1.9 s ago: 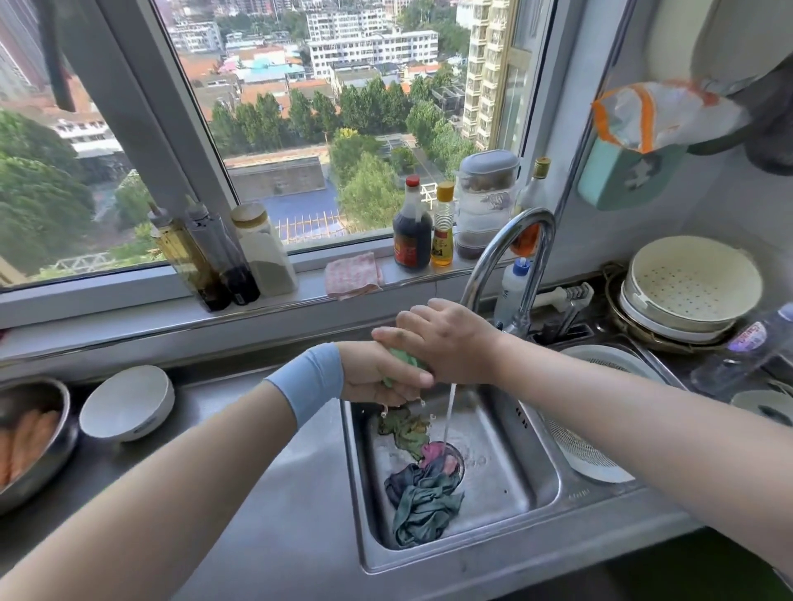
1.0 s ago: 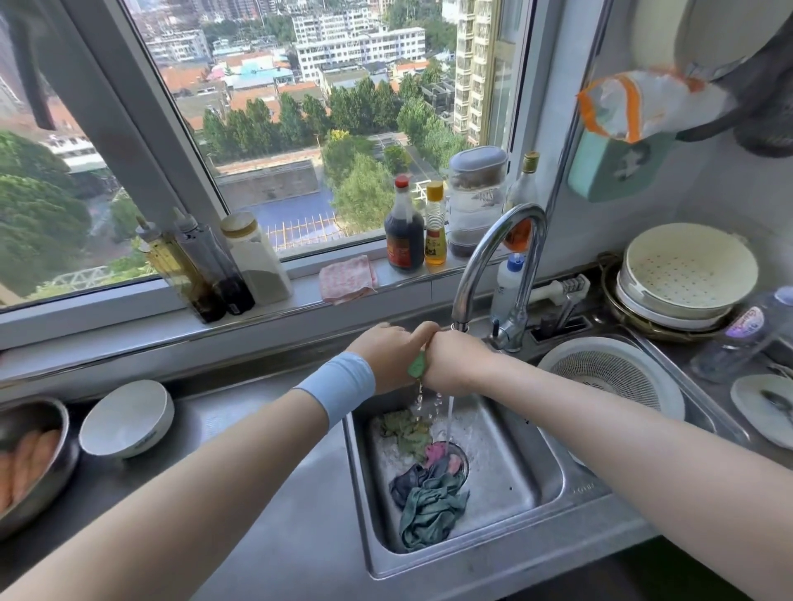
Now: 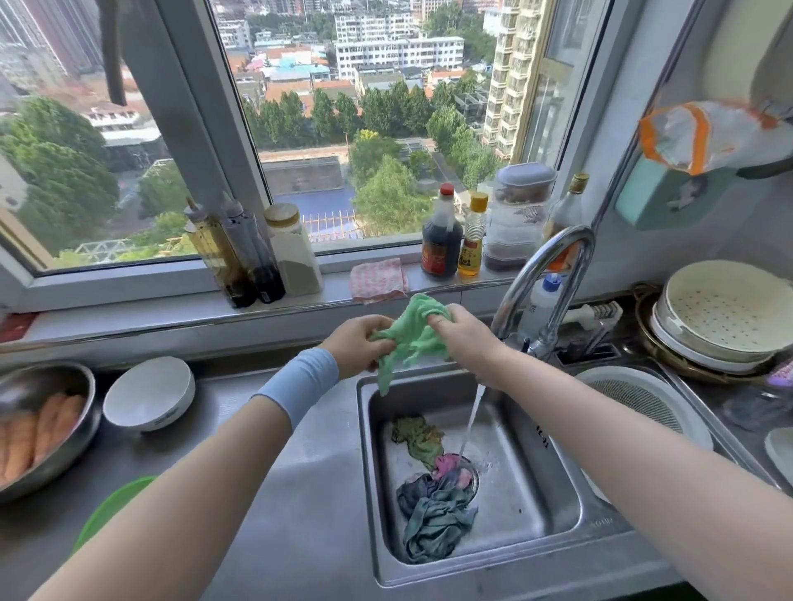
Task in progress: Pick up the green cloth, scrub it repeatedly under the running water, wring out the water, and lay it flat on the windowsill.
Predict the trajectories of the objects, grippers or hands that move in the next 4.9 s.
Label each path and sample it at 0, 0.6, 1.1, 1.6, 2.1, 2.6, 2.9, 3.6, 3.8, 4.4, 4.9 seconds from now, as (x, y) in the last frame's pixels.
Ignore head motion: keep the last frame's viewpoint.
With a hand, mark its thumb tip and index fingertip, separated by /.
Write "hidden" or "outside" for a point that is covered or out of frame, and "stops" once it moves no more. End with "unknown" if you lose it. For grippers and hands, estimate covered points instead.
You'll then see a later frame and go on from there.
bright green cloth: (410, 333) (398, 353) (392, 348) (380, 402) (393, 386) (382, 338) (380, 311) (375, 280) (378, 262) (380, 266) (377, 271)
left hand: (392, 342)/(400, 333) (405, 330)/(406, 316) (352, 309)/(364, 315) (357, 355)/(317, 331) (349, 363)/(334, 373) (366, 303)/(375, 323) (371, 296)/(381, 293) (347, 265)/(363, 263) (339, 254)/(358, 242) (377, 292)/(378, 269) (370, 281)/(372, 260)
right hand: (428, 312)/(429, 323) (400, 355)/(404, 350) (433, 296)/(432, 337) (439, 345)/(449, 306) (428, 370)/(440, 356) (387, 306)/(393, 310) (407, 281)/(393, 278) (397, 254)/(403, 264) (397, 247)/(404, 243) (401, 269)/(410, 272) (389, 276)/(387, 258)

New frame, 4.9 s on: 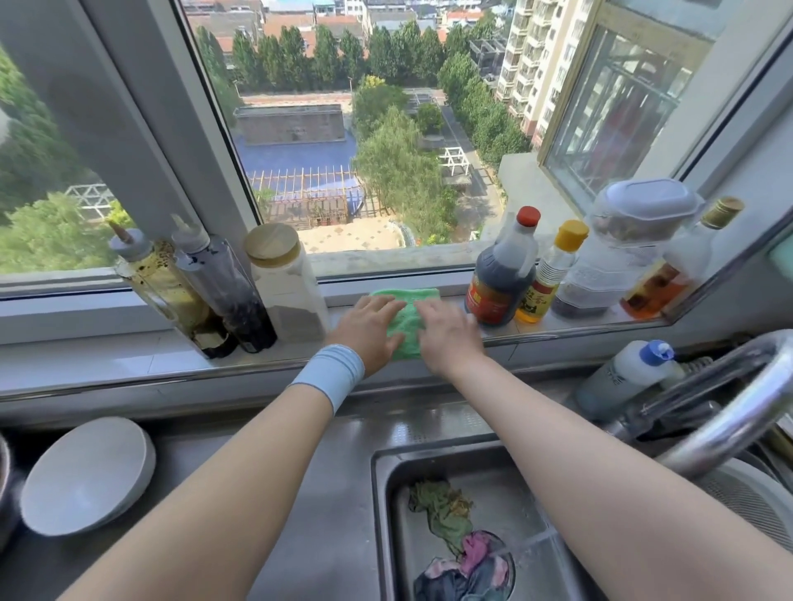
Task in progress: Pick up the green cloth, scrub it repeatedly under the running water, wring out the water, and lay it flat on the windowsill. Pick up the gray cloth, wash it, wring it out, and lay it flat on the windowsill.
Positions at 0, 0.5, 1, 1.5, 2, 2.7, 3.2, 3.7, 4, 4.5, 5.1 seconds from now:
gray-green cloth: (477, 591) (477, 591) outside outside (484, 561) (497, 529) (499, 525) (491, 512) (498, 521) (497, 517) (508, 513)
left hand: (398, 334)/(400, 300) (423, 467)/(424, 449) outside outside (506, 559)/(508, 562) (515, 535)/(513, 520) (517, 531)/(531, 541) (515, 523)/(519, 522) (527, 527)/(521, 519) (540, 555)/(542, 536) (509, 544)/(540, 526)
right hand: (423, 327)/(420, 296) (443, 482)/(431, 467) outside outside (568, 573)/(563, 565) (548, 547)/(540, 538) (560, 566)/(554, 582) (541, 548)/(546, 533) (560, 567)/(556, 568) (528, 533)/(528, 528) (555, 522)/(573, 543)

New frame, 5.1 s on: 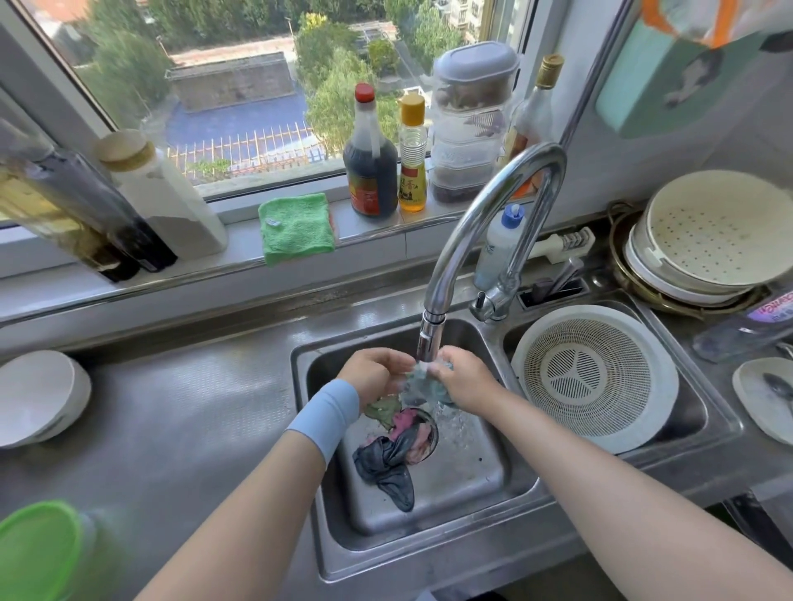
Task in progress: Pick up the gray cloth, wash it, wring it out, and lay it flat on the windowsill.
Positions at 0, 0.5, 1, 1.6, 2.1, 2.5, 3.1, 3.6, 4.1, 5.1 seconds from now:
gray-green cloth: (424, 385) (406, 400) (412, 397) (424, 386) (417, 381) (409, 393) (416, 393) (410, 400) (404, 400) (421, 398)
left hand: (389, 385)/(411, 366) (411, 378)/(415, 378) (400, 367)/(413, 365) (409, 370)/(426, 373) (396, 372)/(406, 371) (405, 381)/(400, 374) (403, 385)/(381, 361) (394, 380)/(409, 371) (370, 393)/(387, 358) (399, 350)/(426, 367)
right hand: (429, 365)/(439, 374) (439, 354)/(433, 369) (423, 388)/(433, 380) (417, 373)/(412, 376) (425, 383)/(420, 374) (411, 384)/(415, 390) (424, 392)/(427, 396) (416, 377)/(421, 374) (424, 375)/(422, 365) (422, 370)/(412, 374)

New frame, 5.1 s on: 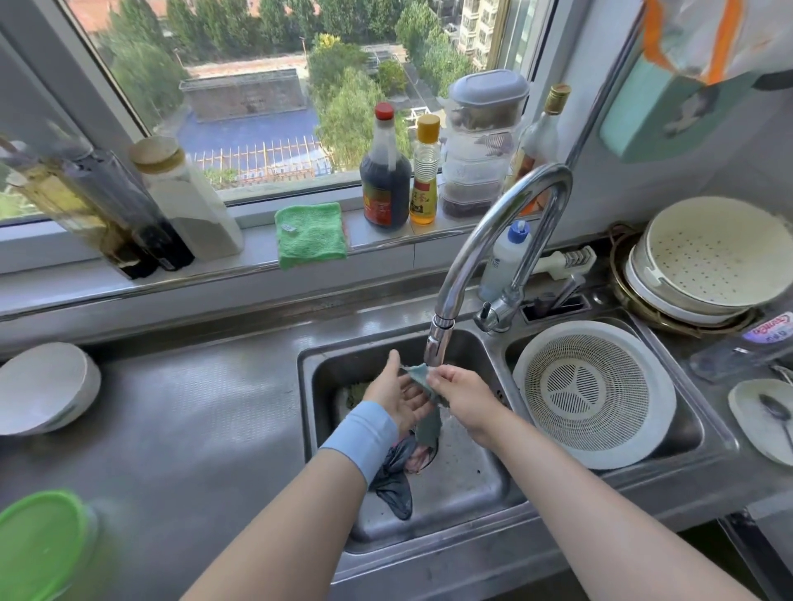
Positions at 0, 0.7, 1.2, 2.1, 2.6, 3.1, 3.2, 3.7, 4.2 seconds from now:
gray-green cloth: (425, 403) (442, 413) (417, 401) (439, 402) (410, 416) (404, 408) (403, 402) (423, 394) (438, 405)
left hand: (405, 356)/(430, 373) (410, 344)/(403, 357) (411, 372)/(396, 382) (398, 384)/(406, 386) (418, 390)/(424, 382) (404, 374)/(391, 377) (401, 363)/(382, 376) (398, 381)/(396, 361) (412, 369)/(408, 373)
right hand: (428, 375)/(418, 379) (450, 363)/(441, 371) (428, 373)/(447, 390) (459, 385)/(451, 388) (435, 405)/(436, 357) (432, 397)/(443, 388) (432, 396)/(437, 393) (437, 410)/(438, 402) (440, 376)/(416, 384)

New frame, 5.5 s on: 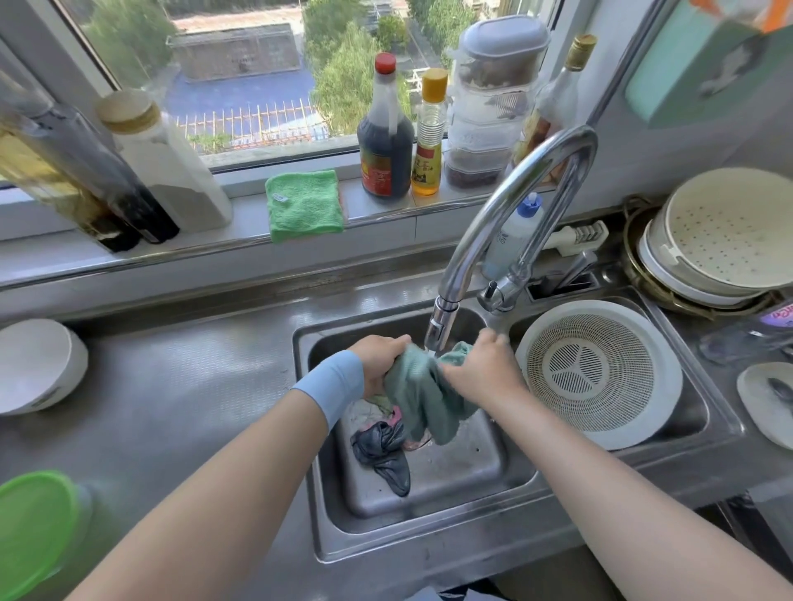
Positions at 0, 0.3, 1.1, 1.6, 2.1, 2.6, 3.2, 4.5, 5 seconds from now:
left hand: (409, 338)/(418, 356) (431, 355)/(424, 361) (421, 363)/(426, 369) (411, 346)/(419, 361) (413, 373)/(411, 366) (417, 348)/(419, 371) (378, 332)/(390, 339) (383, 333)/(378, 350) (411, 362)/(429, 379)
right hand: (441, 360)/(474, 344) (435, 367)/(428, 369) (430, 353)/(429, 368) (427, 348)/(418, 371) (442, 360)/(439, 368) (435, 358)/(434, 374) (437, 345)/(428, 361) (426, 394)/(439, 397) (429, 358)/(417, 354)

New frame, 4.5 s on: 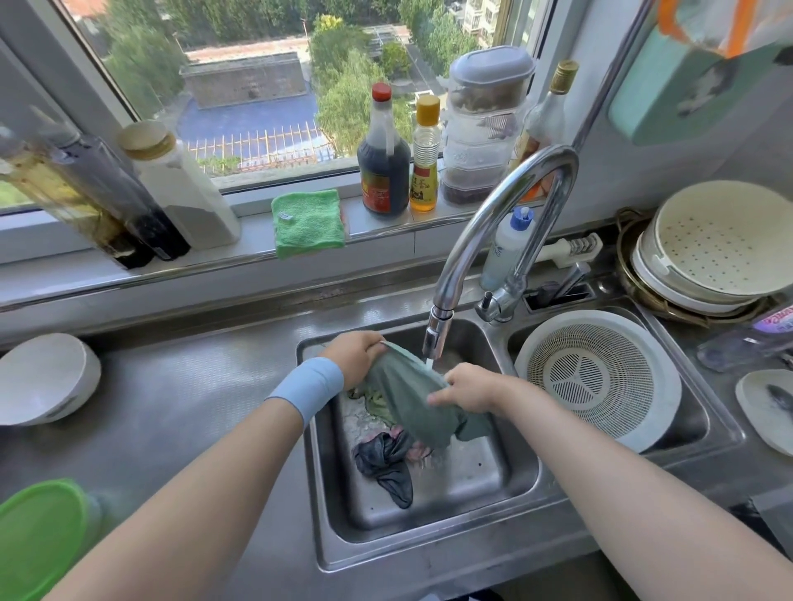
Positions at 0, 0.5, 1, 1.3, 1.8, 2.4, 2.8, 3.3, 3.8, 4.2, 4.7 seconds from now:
gray-green cloth: (415, 397) (425, 390) (427, 376) (419, 374) (422, 387) (417, 406) (390, 413) (384, 417) (416, 427) (446, 395) (439, 391)
left hand: (383, 342)/(378, 359) (410, 370)/(428, 387) (421, 342)/(427, 361) (422, 371)/(417, 355) (416, 372)/(416, 351) (407, 392)/(398, 397) (366, 379)/(365, 377) (347, 324)/(340, 342) (340, 357)/(367, 360) (397, 356)/(371, 321) (412, 376)/(419, 380)
right hand: (426, 402)/(438, 405) (428, 367)/(416, 362) (430, 371)/(432, 354) (413, 362)/(406, 375) (409, 365)/(415, 356) (439, 390)/(462, 404) (427, 397)/(438, 400) (389, 368)/(447, 379) (420, 414)/(432, 414) (458, 364)/(439, 378) (465, 378)/(470, 374)

